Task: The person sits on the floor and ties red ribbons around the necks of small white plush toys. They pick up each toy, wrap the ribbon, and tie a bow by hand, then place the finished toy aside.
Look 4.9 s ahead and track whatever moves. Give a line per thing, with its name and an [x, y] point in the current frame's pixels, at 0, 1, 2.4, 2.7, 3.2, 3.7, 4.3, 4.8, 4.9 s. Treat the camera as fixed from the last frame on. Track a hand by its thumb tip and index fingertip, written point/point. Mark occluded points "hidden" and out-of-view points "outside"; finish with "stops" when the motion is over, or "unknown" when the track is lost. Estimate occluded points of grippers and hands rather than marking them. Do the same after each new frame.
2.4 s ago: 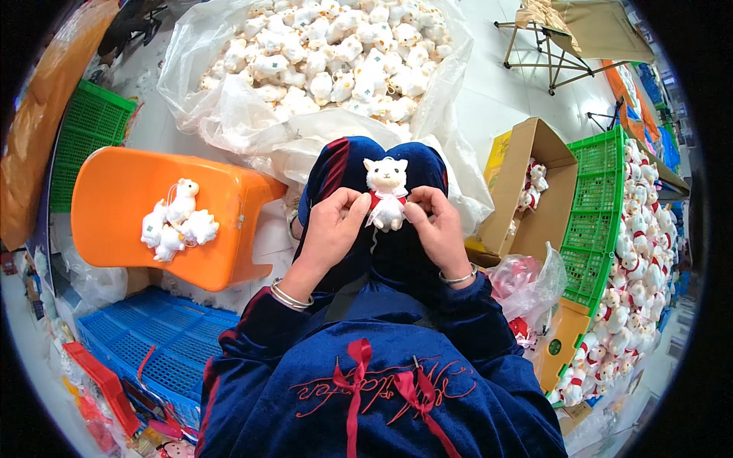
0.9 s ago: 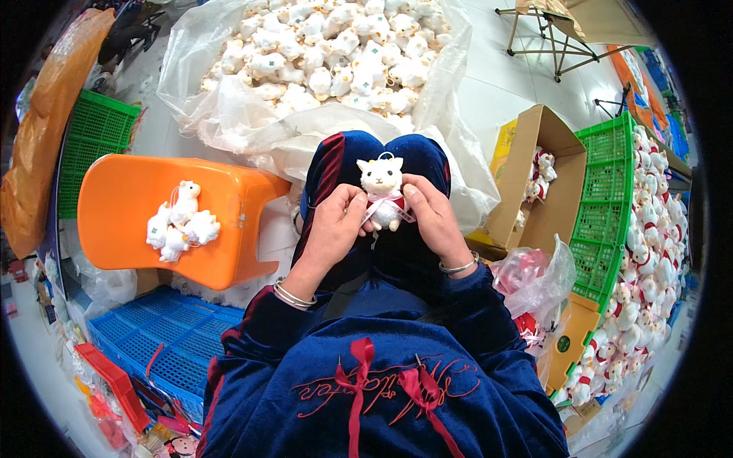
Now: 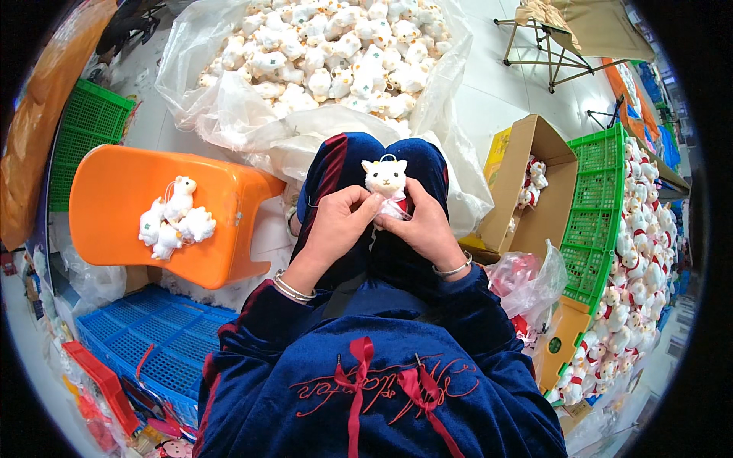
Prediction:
white plush toy with red scarf: [387, 192] [571, 176] hidden hidden hidden hidden hidden hidden hidden
bunch of white plush toys: [175, 222] [175, 222] [189, 215] [197, 213] [214, 200] [381, 229] [378, 256] stops
left hand: [379, 201]/[374, 206] [347, 193]/[350, 195] [197, 246]/[182, 219] [204, 240]/[191, 218] [232, 235]/[220, 203] [369, 247]/[375, 197] [364, 231]/[368, 200] [364, 225]/[374, 201] [363, 223]/[374, 201]
right hand: [378, 218]/[392, 180] [551, 202]/[576, 196] [212, 220]/[198, 204] [227, 224]/[217, 210] [245, 180]/[240, 146] [364, 292]/[357, 253] [505, 307]/[503, 308] [528, 325]/[527, 323] [540, 331]/[540, 328]

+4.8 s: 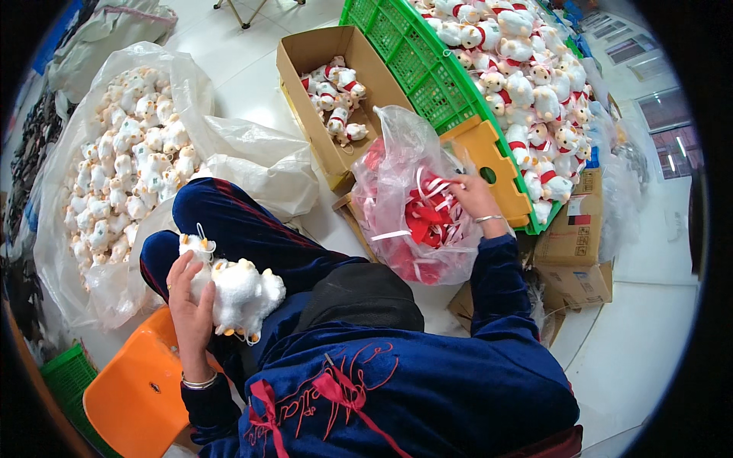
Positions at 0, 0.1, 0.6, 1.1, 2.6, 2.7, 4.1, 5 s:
white plush toy: [197, 254] [196, 254] [195, 258] [191, 246] [171, 282] [171, 282] [171, 282] [179, 285]
bunch of red scarves with ribbons: [433, 212] [444, 203] [501, 167] [306, 365] [249, 331] stops
red scarf with pale ribbon ties: hidden hidden hidden [290, 321] [220, 278] [220, 275] [173, 272] [172, 259]
left hand: [209, 287]/[199, 265] [207, 287]/[198, 266] [241, 319]/[211, 280] [228, 280]/[191, 253] [209, 287]/[221, 287] [207, 288]/[220, 288] [175, 285]/[176, 278] [158, 279]/[159, 278]
right hand: [450, 185]/[450, 184] [465, 179]/[464, 176] [530, 154]/[521, 149] [340, 360]/[316, 353] [222, 244]/[223, 246] [221, 241]/[222, 243] [189, 273]/[168, 258] [200, 260]/[172, 240]

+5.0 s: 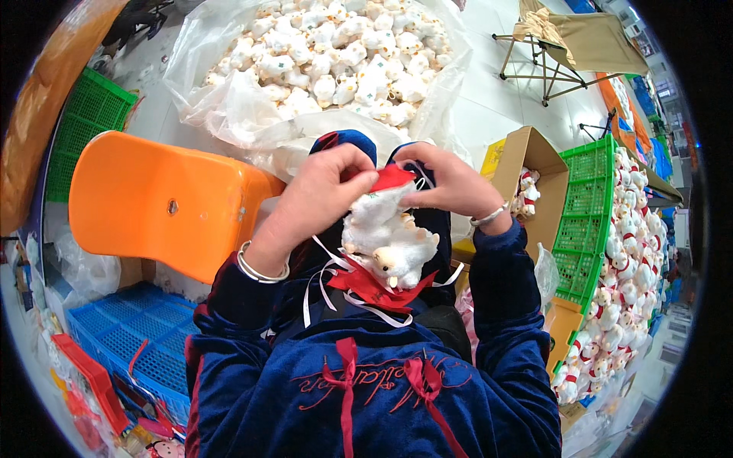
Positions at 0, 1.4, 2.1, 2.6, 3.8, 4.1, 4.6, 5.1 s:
white plush toy: [384, 203] [394, 183] [375, 175] [376, 174] [390, 178] [394, 177] [387, 178] [387, 176]
red scarf with pale ribbon ties: [391, 179] hidden [394, 173] [405, 165] [392, 176] [397, 177] [390, 169] [390, 168]
left hand: [369, 176]/[366, 175] [393, 202]/[396, 168] [383, 178]/[373, 172] [382, 174]/[370, 173] [386, 182]/[374, 183] [389, 182]/[379, 181] [382, 175]/[375, 173] [387, 164]/[385, 169]
right hand: [403, 204]/[397, 165] [407, 169]/[392, 166] [401, 178]/[403, 178] [405, 168]/[413, 165] [405, 174]/[408, 172] [405, 179]/[410, 177] [395, 177]/[398, 173] [395, 179]/[393, 169]

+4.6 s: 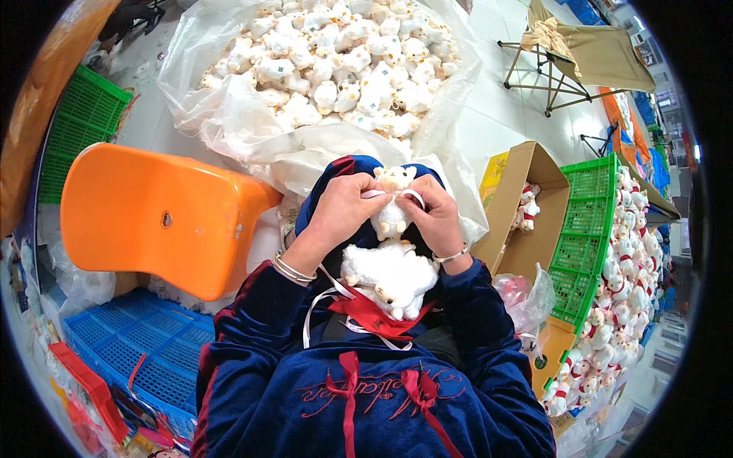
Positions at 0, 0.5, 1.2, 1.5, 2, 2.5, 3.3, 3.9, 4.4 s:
left hand: [386, 199]/[379, 196] [392, 189]/[390, 192] [399, 193]/[397, 187] [397, 191]/[392, 190] [397, 186]/[391, 189] [397, 188]/[393, 187] [395, 192]/[396, 185] stops
right hand: [400, 202]/[403, 197] [399, 204]/[398, 194] [398, 187]/[393, 180] [401, 180]/[397, 172] [406, 176]/[405, 171] [428, 167]/[425, 167] [405, 191]/[406, 199] [397, 187]/[395, 183] [407, 195]/[406, 195]

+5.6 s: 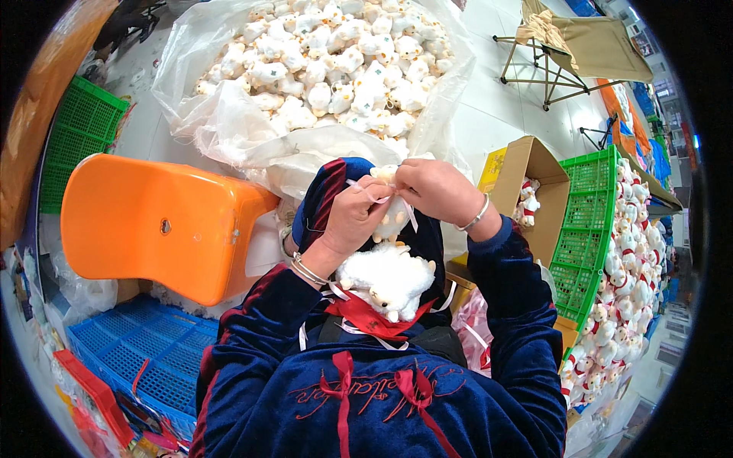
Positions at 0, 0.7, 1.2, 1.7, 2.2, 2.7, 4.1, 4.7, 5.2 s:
left hand: [388, 200]/[392, 193] [387, 198]/[391, 190] [386, 198]/[390, 189] [387, 199]/[390, 189] [387, 199]/[390, 189] [377, 199]/[377, 194] [382, 193]/[379, 197] [396, 191]/[393, 193] [396, 194]/[391, 198]
right hand: [400, 191]/[404, 186] [405, 186]/[402, 177] [405, 186]/[408, 178] [416, 175]/[411, 155] [399, 189]/[407, 178] [402, 185]/[409, 185] [396, 195]/[398, 190] [399, 193]/[402, 188] [399, 193]/[404, 186]

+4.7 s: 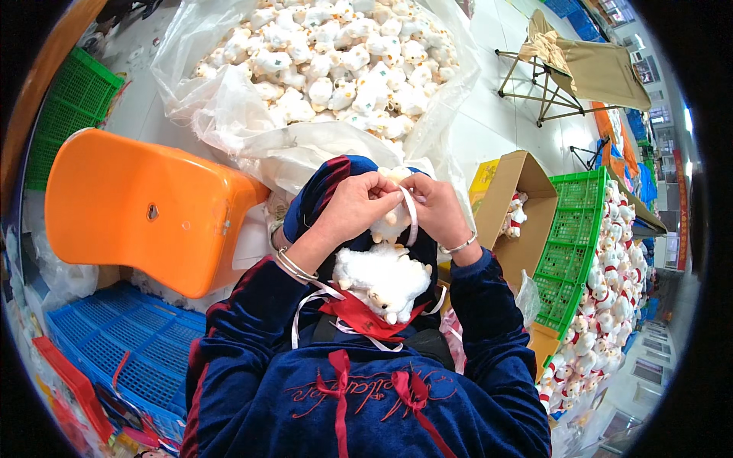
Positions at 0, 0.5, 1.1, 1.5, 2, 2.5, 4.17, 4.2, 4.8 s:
red scarf with pale ribbon ties: [402, 192] [400, 194] [401, 189] [405, 187] [410, 189] [415, 196] stops
left hand: [397, 193]/[393, 195] [397, 196]/[391, 200] [398, 194]/[395, 195] [403, 190]/[403, 186] [407, 192]/[407, 190] [405, 197]/[404, 197] [409, 198]/[407, 200] stops
right hand: [400, 196]/[402, 191] [400, 196]/[405, 189] [404, 190]/[404, 192] [408, 184]/[409, 186] [416, 183]/[415, 184] [420, 189]/[422, 189] [420, 201]/[418, 193] [419, 200]/[417, 191] [418, 193]/[421, 193]

